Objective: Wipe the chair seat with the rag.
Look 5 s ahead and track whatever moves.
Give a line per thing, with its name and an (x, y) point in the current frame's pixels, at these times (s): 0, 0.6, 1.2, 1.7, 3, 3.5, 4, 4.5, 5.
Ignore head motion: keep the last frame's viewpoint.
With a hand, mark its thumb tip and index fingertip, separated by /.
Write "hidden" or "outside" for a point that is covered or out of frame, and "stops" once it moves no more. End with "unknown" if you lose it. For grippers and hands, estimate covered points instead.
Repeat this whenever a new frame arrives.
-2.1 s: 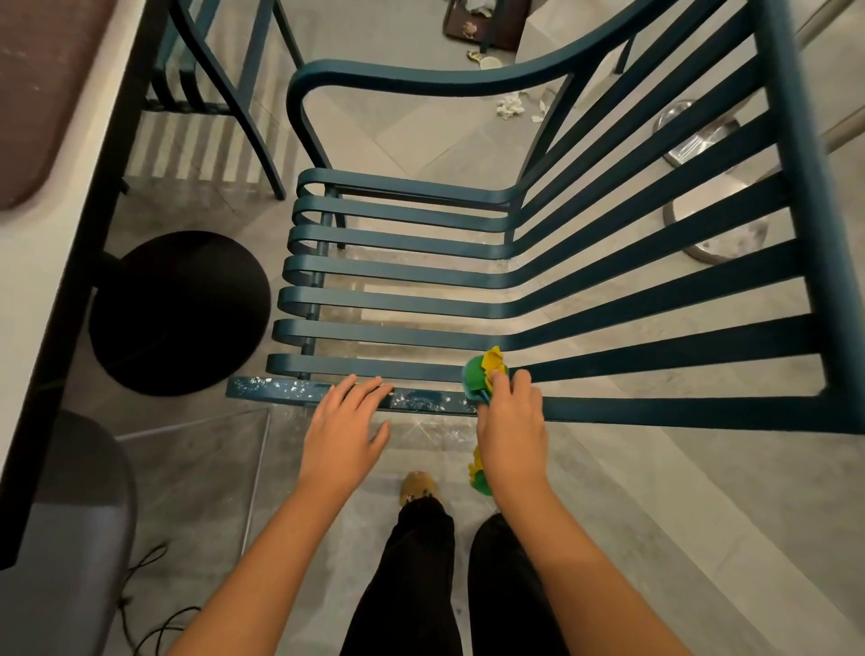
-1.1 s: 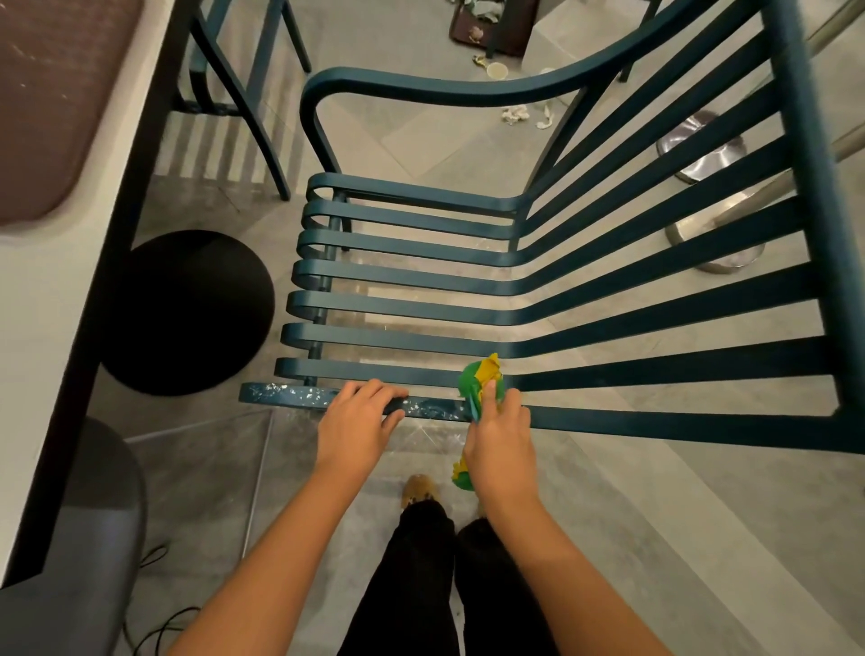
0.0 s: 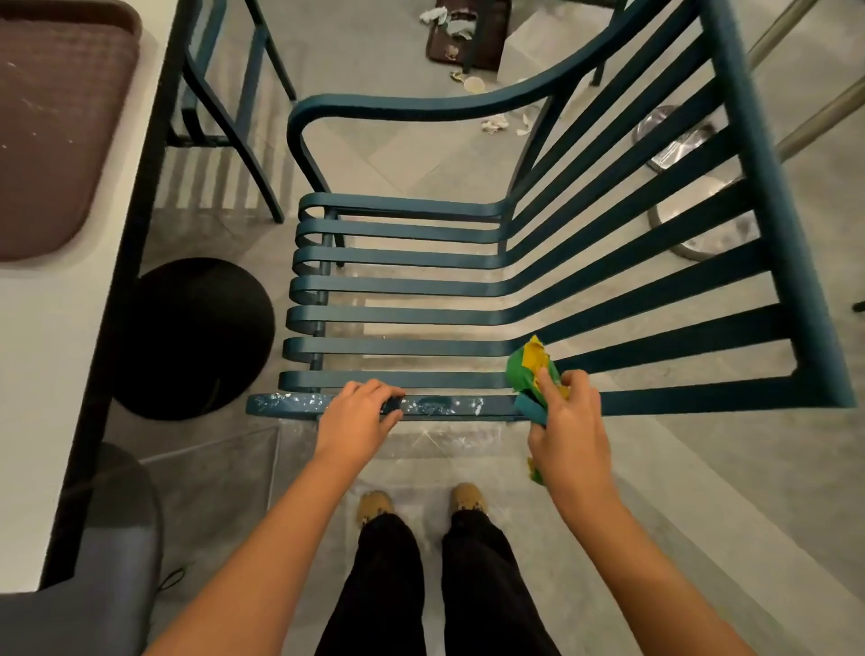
green, yellow and blue rag: (531, 381) (515, 385) (528, 381) (511, 392) (477, 389) (393, 389) (436, 388) (405, 394) (377, 390)
left hand: (404, 404)/(404, 380) (399, 403)/(403, 379) (353, 410)/(347, 380) (357, 403)/(350, 378) (359, 401)/(352, 369) (328, 406)/(323, 377) (329, 404)/(323, 375) (324, 403)/(318, 373) (300, 412)/(296, 381)
right hand: (537, 419)/(545, 363) (517, 460)/(530, 397) (539, 430)/(545, 377) (523, 463)/(527, 407) (487, 420)/(492, 378) (405, 429)/(406, 381) (451, 425)/(451, 384) (411, 409)/(414, 380) (391, 425)/(393, 378)

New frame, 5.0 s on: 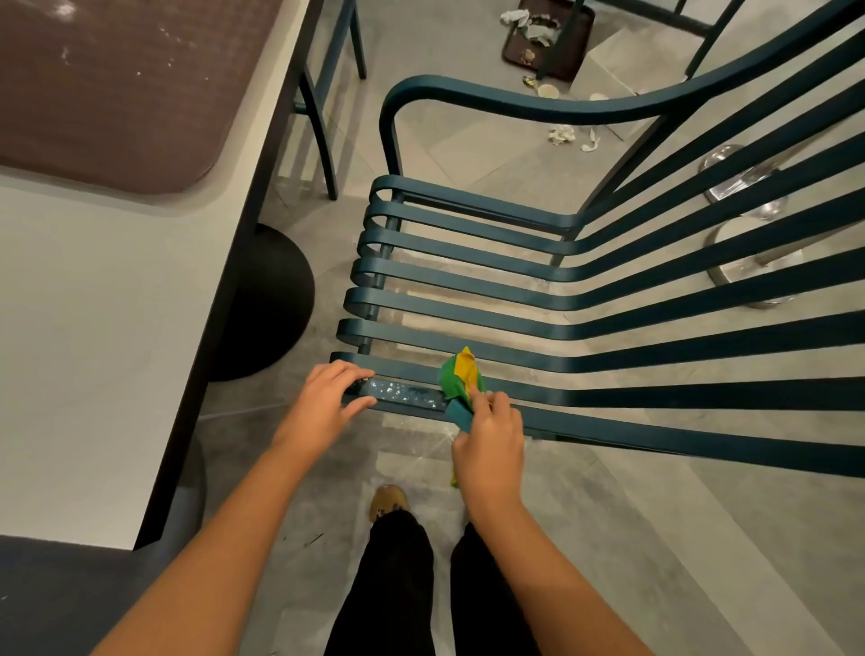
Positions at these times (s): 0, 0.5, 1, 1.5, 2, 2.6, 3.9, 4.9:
green, yellow and blue rag: (459, 390) (513, 405) (448, 394) (419, 388) (453, 391) (434, 388) (391, 382) (369, 381)
left hand: (374, 398)/(371, 365) (374, 395)/(372, 363) (375, 394)/(374, 361) (364, 395)/(359, 367) (365, 394)/(360, 368) (366, 394)/(362, 365) (344, 387)/(334, 363) (316, 390)/(314, 374)
right hand: (472, 428)/(477, 380) (514, 433)/(528, 398) (461, 419)/(458, 381) (430, 417)/(433, 379) (467, 417)/(467, 379) (448, 418)/(447, 375) (398, 410)/(405, 369) (375, 396)/(377, 360)

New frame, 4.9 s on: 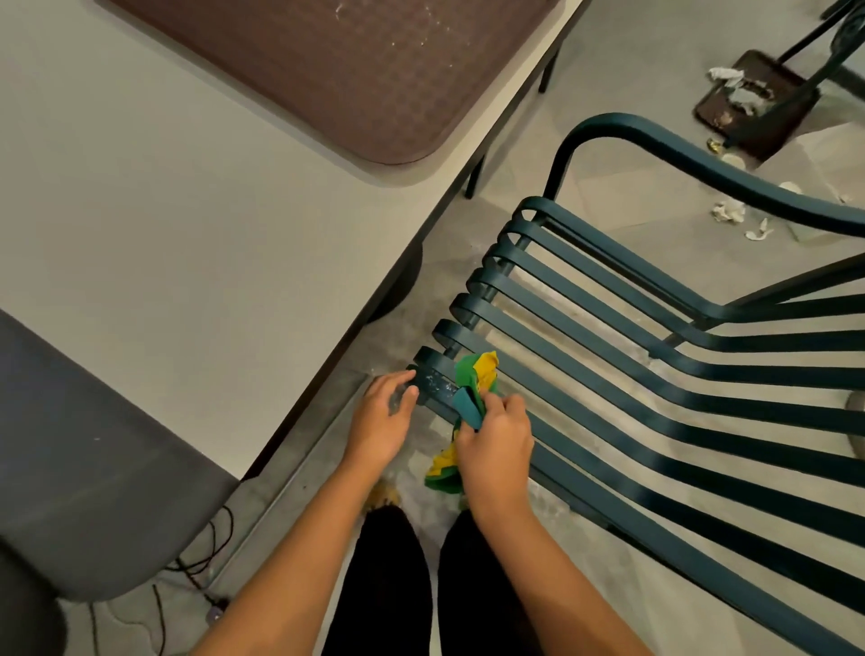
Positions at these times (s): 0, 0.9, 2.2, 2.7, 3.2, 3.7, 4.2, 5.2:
green, yellow and blue rag: (470, 399) (459, 388) (482, 387) (511, 422) (458, 388) (523, 434) (456, 388) (440, 379)
left hand: (415, 384)/(416, 366) (462, 414)/(453, 370) (484, 405)/(473, 375) (497, 452)/(508, 407) (451, 404)/(451, 369) (499, 511)/(523, 452) (444, 405)/(451, 364) (433, 402)/(436, 357)
right hand: (472, 417)/(485, 381) (530, 405)/(520, 403) (525, 417)/(512, 414) (538, 421)/(522, 420) (535, 423)/(523, 413) (570, 419)/(554, 408) (563, 416)/(549, 407) (525, 410)/(513, 402)

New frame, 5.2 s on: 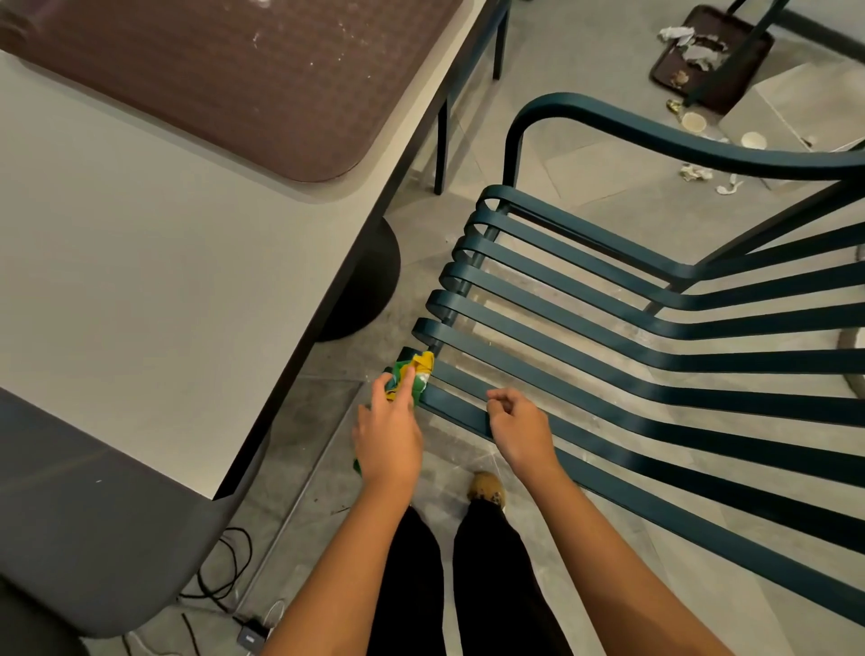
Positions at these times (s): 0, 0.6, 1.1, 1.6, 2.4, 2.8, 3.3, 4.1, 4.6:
green, yellow and blue rag: (411, 377) (446, 379) (406, 359) (411, 366) (416, 378) (390, 367) (409, 370) (428, 378) (386, 364)
left hand: (407, 401)/(404, 357) (453, 393)/(446, 361) (400, 371)/(397, 348) (401, 370)/(403, 353) (413, 395)/(406, 373) (381, 376)/(381, 360) (413, 360)/(406, 358) (438, 405)/(429, 387) (379, 372)/(377, 360)
right hand: (496, 396)/(486, 390) (494, 394)/(486, 387) (492, 391)/(482, 386) (473, 380)/(465, 377) (457, 377)/(452, 377) (456, 378)/(450, 378) (474, 377)/(465, 374) (473, 373)/(463, 374) (468, 370)/(460, 371)

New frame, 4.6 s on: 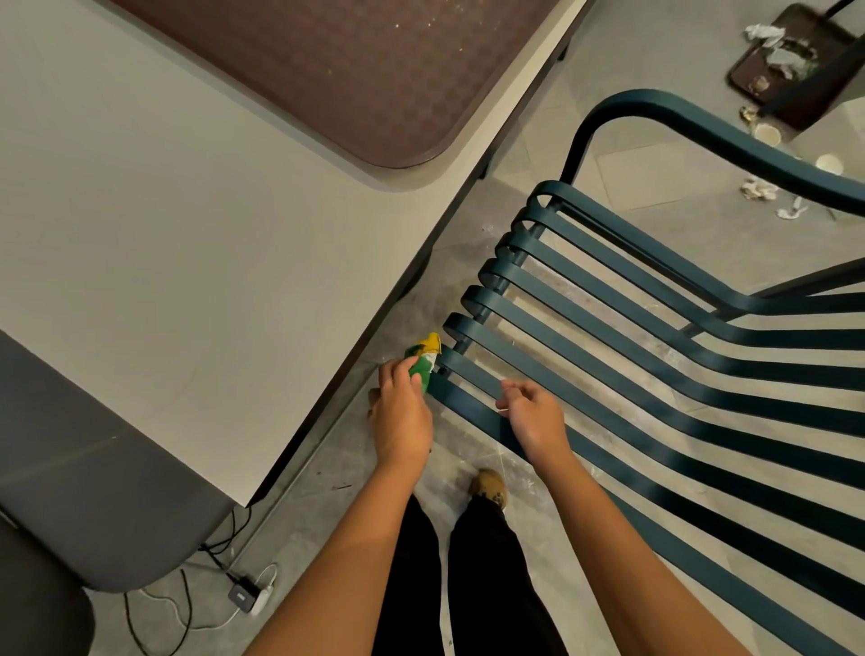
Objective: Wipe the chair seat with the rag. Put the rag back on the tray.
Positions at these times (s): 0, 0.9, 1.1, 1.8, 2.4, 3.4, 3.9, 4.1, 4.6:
green, yellow and blue rag: (423, 364) (430, 365) (426, 363) (415, 368) (411, 372) (494, 430) (433, 146) (376, 35) (365, 11)
left hand: (416, 373)/(413, 358) (419, 366)/(430, 354) (411, 362)/(420, 354) (399, 369)/(404, 360) (399, 365)/(402, 361) (514, 393)/(486, 354) (400, 71)/(383, 99) outside outside
right hand: (509, 384)/(499, 381) (503, 380)/(492, 378) (499, 379)/(487, 377) (484, 367)/(474, 373) (485, 370)/(474, 369) (514, 361)/(484, 386) (466, 39)/(439, 72) outside outside

